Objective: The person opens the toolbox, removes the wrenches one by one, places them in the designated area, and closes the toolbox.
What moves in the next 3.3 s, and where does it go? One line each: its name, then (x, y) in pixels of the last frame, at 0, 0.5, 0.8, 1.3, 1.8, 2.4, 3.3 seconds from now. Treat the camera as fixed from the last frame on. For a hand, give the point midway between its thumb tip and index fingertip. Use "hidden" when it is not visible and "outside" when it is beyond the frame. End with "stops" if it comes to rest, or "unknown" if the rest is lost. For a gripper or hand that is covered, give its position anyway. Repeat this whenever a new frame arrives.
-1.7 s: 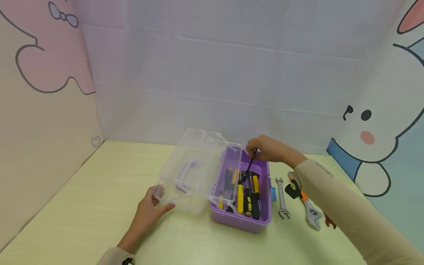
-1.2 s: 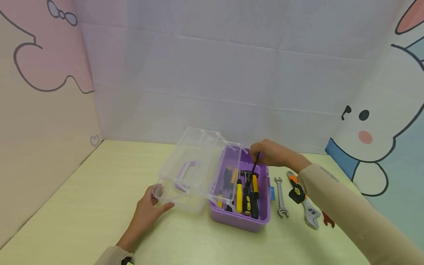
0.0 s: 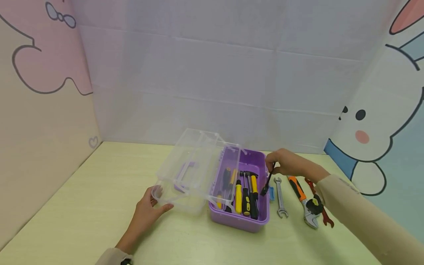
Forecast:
black combination wrench: (270, 177) (277, 177) (281, 178) (289, 181) (296, 184) (305, 190) (317, 196)
right hand: (270, 174) (278, 178) (281, 181) (289, 184) (296, 187) (302, 192) (314, 197)

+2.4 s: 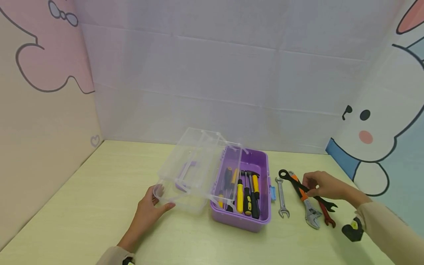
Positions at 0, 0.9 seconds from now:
black combination wrench: (307, 190) (319, 196)
right hand: (304, 193) (315, 198)

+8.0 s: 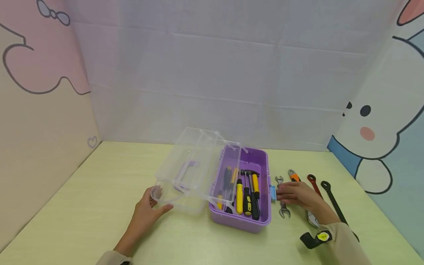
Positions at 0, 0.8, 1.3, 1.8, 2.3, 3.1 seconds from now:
right hand: (277, 187) (284, 181) (277, 177) (271, 179) (271, 179) unknown

